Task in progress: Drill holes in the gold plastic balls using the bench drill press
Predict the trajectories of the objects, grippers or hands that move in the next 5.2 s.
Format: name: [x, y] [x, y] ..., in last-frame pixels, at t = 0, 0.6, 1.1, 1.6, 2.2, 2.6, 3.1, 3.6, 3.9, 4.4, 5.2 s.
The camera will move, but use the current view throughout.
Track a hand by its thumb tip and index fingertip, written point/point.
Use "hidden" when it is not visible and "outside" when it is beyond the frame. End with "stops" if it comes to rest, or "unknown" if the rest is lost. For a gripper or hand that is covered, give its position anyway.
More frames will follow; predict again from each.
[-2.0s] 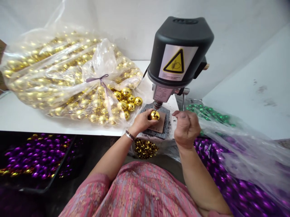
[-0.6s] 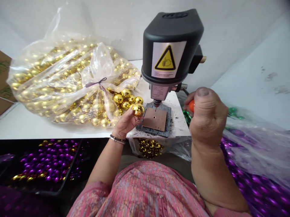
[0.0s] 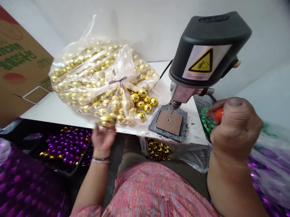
drill press lever with red knob: [220, 114] [219, 114] [218, 115] [218, 115] [222, 115] [258, 89] [232, 107] [213, 117] [209, 117] [229, 104] [248, 91]
gold plastic ball: [141, 116] [143, 115] [148, 111] [158, 117] [167, 114] [169, 114] [172, 116] [171, 116] [171, 116] [168, 118] hidden
left hand: [92, 120]/[102, 117] [142, 118]/[145, 113] [145, 113]/[146, 106] [154, 112]/[157, 114] [169, 117]/[167, 113] [170, 119]/[168, 111] [171, 123]/[172, 110] [172, 123]/[173, 112] [172, 123]/[173, 112] [170, 124]/[169, 115] [154, 133]/[156, 128]
right hand: [228, 99]/[209, 110] [228, 101]/[208, 112] [227, 103]/[208, 113] [225, 106]/[206, 112] [226, 104]/[207, 113] [259, 60]/[235, 95] [228, 91]/[219, 109] [207, 113]/[201, 118] [204, 118]/[198, 117] [243, 88]/[217, 105] [265, 60]/[232, 90]

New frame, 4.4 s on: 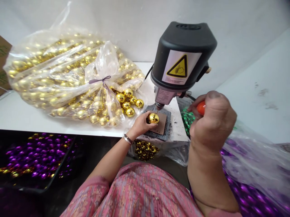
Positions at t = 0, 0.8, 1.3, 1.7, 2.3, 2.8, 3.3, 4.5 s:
drill press lever with red knob: [202, 108] [215, 97] [218, 63] [214, 59] stops
gold plastic ball: [130, 112] [130, 112] [130, 112] [130, 112] [130, 112] [130, 116] [130, 123] [160, 114]
left hand: [156, 125]/[154, 115] [140, 134]/[142, 129] [130, 130]/[133, 124] [139, 127]/[141, 121] [139, 127]/[140, 121] [129, 119]/[130, 110] [132, 126]/[131, 113] [154, 119]/[154, 109]
right hand: [212, 93]/[193, 107] [227, 70]/[204, 94] [234, 36]/[210, 57] [188, 122]/[179, 117] [163, 122]/[166, 114] [163, 120]/[165, 113] [162, 120]/[162, 115] [163, 120]/[162, 116]

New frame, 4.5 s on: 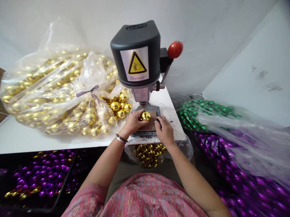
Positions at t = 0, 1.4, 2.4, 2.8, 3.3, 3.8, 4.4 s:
drill press lever with red knob: [175, 49] [175, 109] [180, 89] [180, 92] [178, 97] [178, 95] [180, 80]
gold plastic ball: [145, 116] [141, 117] [136, 124] [131, 167] hidden hidden hidden
gold plastic ball: [121, 114] [121, 114] [121, 114] [121, 114] [123, 114] [140, 117] [144, 117]
left hand: [147, 122]/[146, 111] [149, 122]/[148, 112] [148, 130]/[146, 119] [119, 115]/[120, 110] [128, 113]/[124, 110] [145, 119]/[141, 114] [148, 122]/[148, 113]
right hand: [156, 121]/[155, 117] [171, 101]/[170, 88] [180, 73]/[170, 66] [180, 80]/[170, 72] [176, 87]/[169, 77] [177, 85]/[168, 77] [175, 61]/[163, 65]

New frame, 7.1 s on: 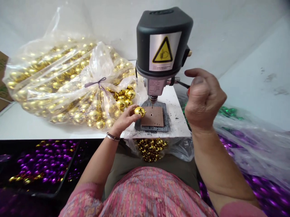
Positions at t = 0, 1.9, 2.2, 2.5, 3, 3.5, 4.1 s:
drill press lever with red knob: [191, 92] hidden [199, 42] [191, 94] [184, 106] [195, 80] [195, 78]
gold plastic ball: [140, 112] [150, 109] [154, 111] [153, 111] [153, 112] [152, 112] hidden
left hand: [141, 114]/[140, 107] [151, 114]/[150, 108] [152, 117]/[153, 107] [153, 117]/[154, 110] [154, 118]/[153, 107] [155, 118]/[153, 109] [120, 100]/[118, 96]

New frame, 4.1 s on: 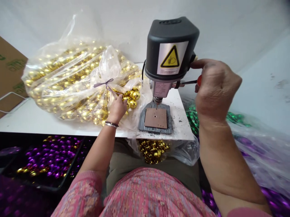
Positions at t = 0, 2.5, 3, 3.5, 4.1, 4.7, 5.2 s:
drill press lever with red knob: [201, 81] [202, 45] [205, 77] [188, 107] [186, 109] [202, 83] [200, 86]
gold plastic ball: [124, 102] [153, 112] [156, 113] [156, 113] [157, 112] [151, 141] hidden
left hand: [125, 100]/[123, 96] [156, 116]/[154, 108] [158, 119]/[156, 107] [158, 119]/[157, 107] [159, 119]/[158, 110] [145, 123]/[147, 117] [136, 113]/[135, 105]
right hand: [213, 64]/[188, 64] [210, 20]/[187, 44] [207, 60]/[187, 68] [188, 104]/[182, 88] [187, 106]/[180, 94] [208, 69]/[188, 67] [207, 73]/[187, 71]

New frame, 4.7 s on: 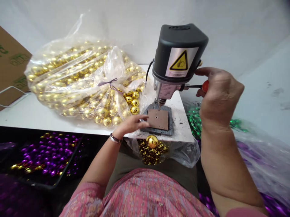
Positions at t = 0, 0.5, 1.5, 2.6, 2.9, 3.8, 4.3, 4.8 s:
drill press lever with red knob: [206, 87] [204, 90] [205, 90] [190, 110] [191, 109] [205, 89] stops
gold plastic ball: [135, 110] [136, 109] [155, 112] [158, 113] [158, 114] hidden hidden hidden
gold plastic ball: [135, 102] [135, 102] [135, 102] [135, 102] [135, 102] [135, 109] [151, 109] [159, 112]
left hand: [147, 124]/[148, 117] [138, 114]/[137, 105] [158, 116]/[157, 113] [161, 119]/[160, 113] [160, 119]/[160, 114] [135, 107]/[134, 110] [150, 109]/[148, 107] [159, 115]/[155, 110]
right hand: [213, 74]/[193, 71] [212, 78]/[192, 75] [213, 74]/[192, 78] [188, 108]/[183, 97] [194, 103]/[183, 96] [213, 74]/[192, 76] [212, 75]/[192, 80] [215, 73]/[191, 79]

